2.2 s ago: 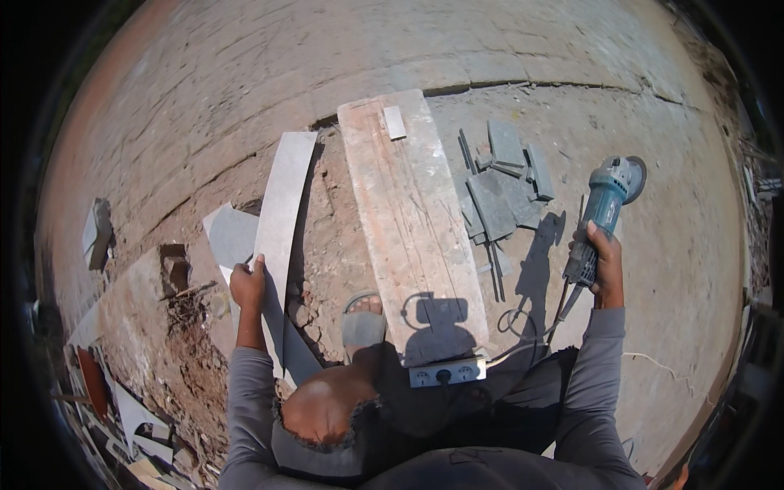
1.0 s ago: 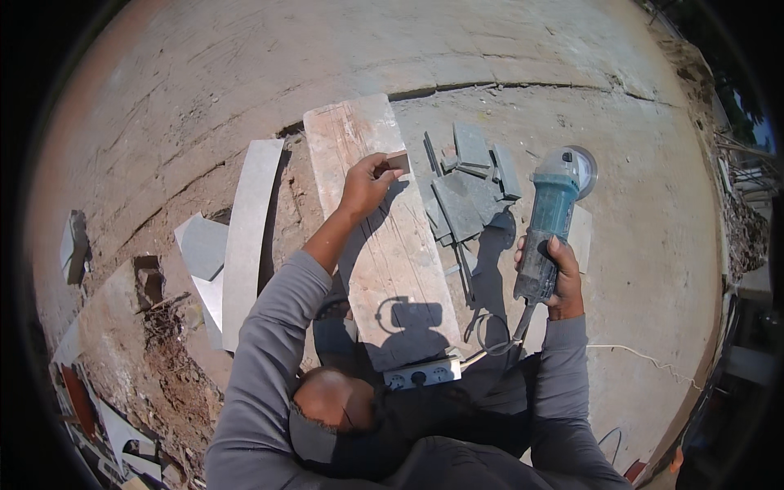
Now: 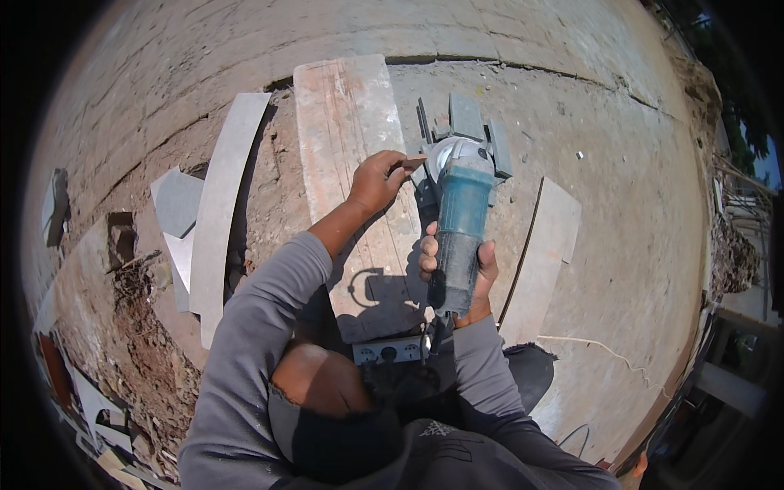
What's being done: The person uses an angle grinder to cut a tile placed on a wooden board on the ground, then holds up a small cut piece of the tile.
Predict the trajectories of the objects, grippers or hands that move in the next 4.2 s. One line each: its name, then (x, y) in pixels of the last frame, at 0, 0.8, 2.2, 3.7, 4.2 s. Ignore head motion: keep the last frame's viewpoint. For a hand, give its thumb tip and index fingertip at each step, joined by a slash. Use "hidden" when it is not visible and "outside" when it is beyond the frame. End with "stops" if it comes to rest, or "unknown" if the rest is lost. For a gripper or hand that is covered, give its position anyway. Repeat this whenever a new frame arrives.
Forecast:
small rectangular tile piece: (413, 163) (411, 160) (408, 163) (400, 150) (392, 169)
left hand: (405, 171)/(403, 159) (405, 171)/(400, 161) (405, 172)/(400, 162) (399, 160)/(397, 156) (383, 168)/(384, 163)

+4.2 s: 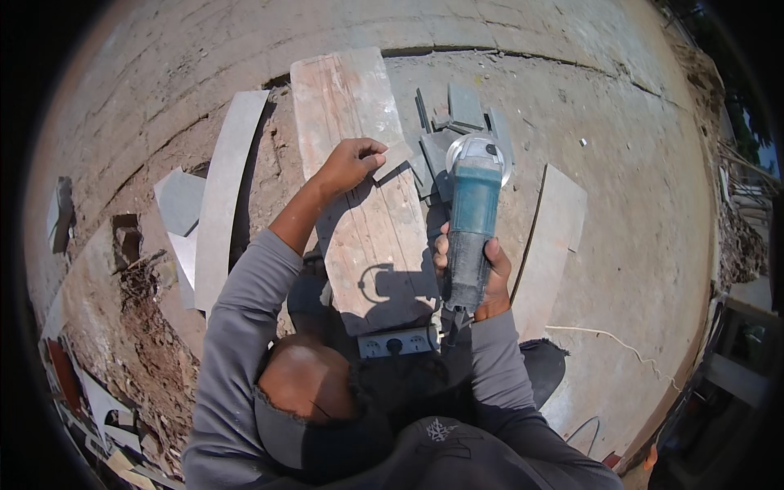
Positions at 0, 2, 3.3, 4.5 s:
teal angle grinder: (473, 214) (450, 212) (445, 211) (469, 212)
left hand: (383, 159)/(384, 154) (395, 168)/(395, 163) (394, 169)/(392, 162) (383, 156)/(383, 143)
right hand: (500, 241)/(448, 225) (487, 239)/(423, 228) (480, 240)/(418, 229) (503, 240)/(441, 225)

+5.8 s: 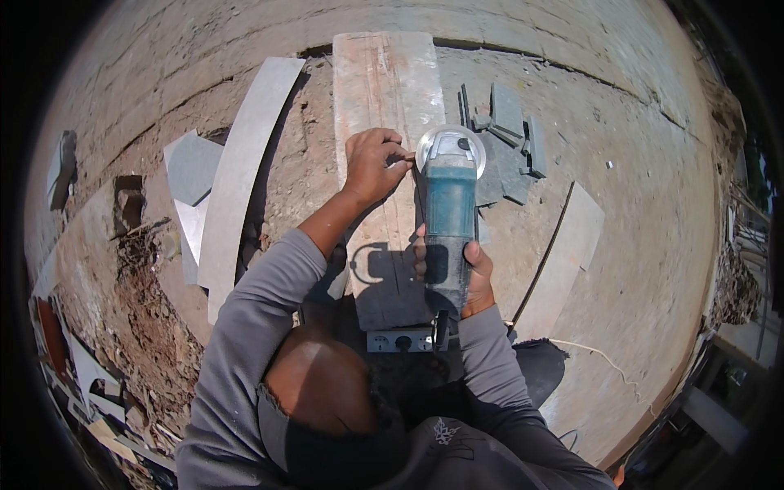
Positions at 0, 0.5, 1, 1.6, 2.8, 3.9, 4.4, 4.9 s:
teal angle grinder: (450, 213) (444, 211) (451, 212) (457, 211) (460, 213) (447, 212) (455, 213) (496, 208)
right hand: (478, 245)/(423, 231) (470, 240)/(418, 229) (478, 239)/(425, 228) (486, 241)/(429, 228) (490, 241)/(434, 228) (473, 240)/(422, 231) (484, 240)/(428, 229) (523, 234)/(468, 216)

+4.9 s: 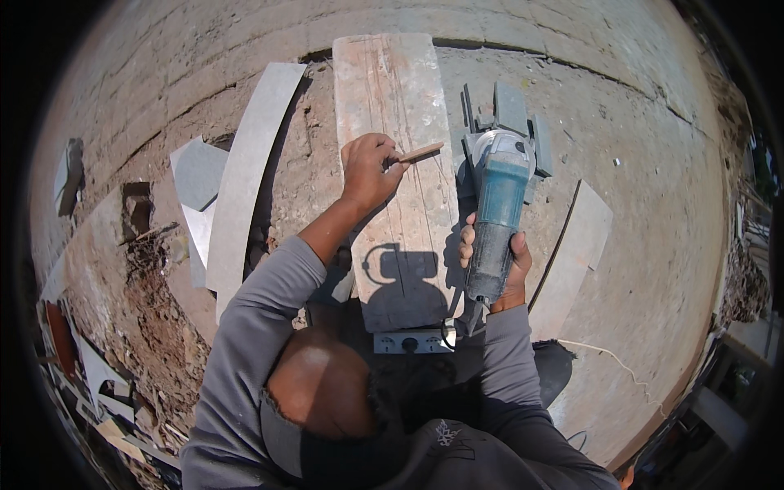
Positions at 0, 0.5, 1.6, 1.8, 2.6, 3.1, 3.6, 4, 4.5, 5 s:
teal angle grinder: (500, 208) (507, 214) (511, 218) (505, 218) (470, 217) (462, 217) (466, 217) (479, 215) (472, 216) (470, 220)
small rectangular tile piece: (419, 153) (400, 161) (418, 158) (420, 159) (418, 166) stops
left hand: (405, 170)/(396, 162) (389, 154)/(406, 137) (402, 165)/(402, 158) (405, 172)/(406, 159) (410, 175)/(406, 170) (411, 176)/(404, 171) stops
right hand: (528, 234)/(472, 217) (535, 242)/(480, 221) (538, 250)/(483, 226) (532, 253)/(475, 230) (501, 246)/(443, 231) (490, 246)/(436, 233) (497, 245)/(439, 231) (507, 246)/(451, 229) (502, 246)/(445, 232) (500, 251)/(443, 237)

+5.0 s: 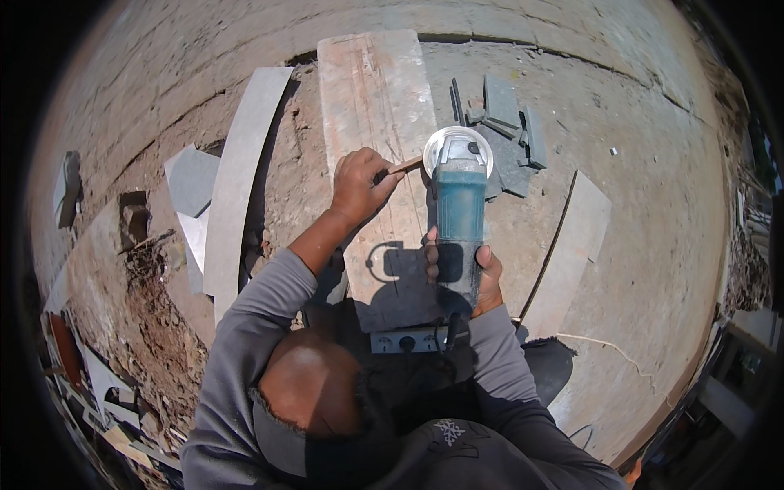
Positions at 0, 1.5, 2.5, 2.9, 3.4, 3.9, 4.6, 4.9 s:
teal angle grinder: (459, 216) (456, 217) (457, 216) (469, 212) (499, 219) (504, 228) (509, 232) (508, 233)
small rectangular tile piece: (407, 165) (405, 166) (406, 166) (409, 164) (412, 174) (415, 177) (420, 178) (418, 185)
left hand: (397, 176)/(389, 172) (397, 178)/(386, 173) (397, 177)/(386, 173) (396, 178)/(386, 173) (401, 212)/(394, 190) (388, 199)/(389, 174) (408, 180)/(413, 150) (409, 188)/(433, 161)
right hand: (491, 246)/(433, 234) (485, 245)/(432, 236) (488, 246)/(432, 235) (501, 243)/(444, 229) (526, 252)/(470, 231) (531, 260)/(477, 237) (532, 266)/(478, 243) (532, 268)/(479, 243)

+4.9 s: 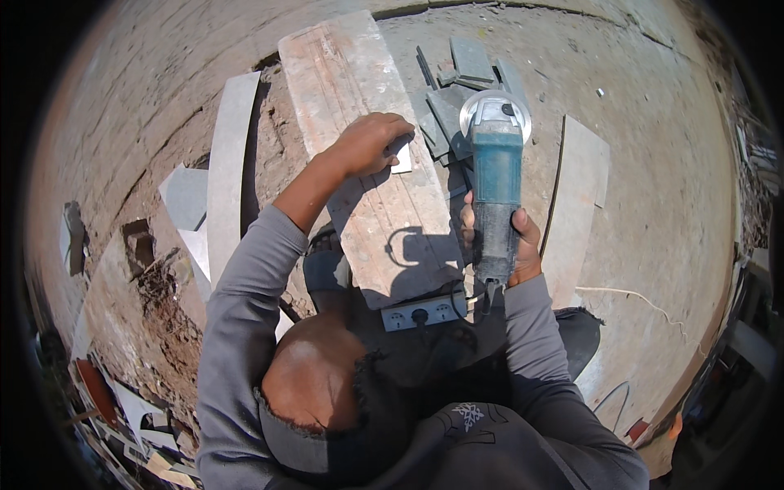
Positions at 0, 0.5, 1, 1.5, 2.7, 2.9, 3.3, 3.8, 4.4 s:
teal angle grinder: (496, 180) (487, 183) (458, 182) (443, 182) (461, 183) stops
small rectangular tile piece: (402, 154) (393, 146) (396, 140) (387, 141) (394, 139) stops
left hand: (393, 159)/(411, 128) (383, 154)/(374, 144) (388, 147)/(368, 127) stops
right hand: (527, 212)/(469, 197) (520, 215)/(460, 202) (493, 208)/(434, 205) (481, 205)/(423, 204) (494, 207)/(438, 204) stops

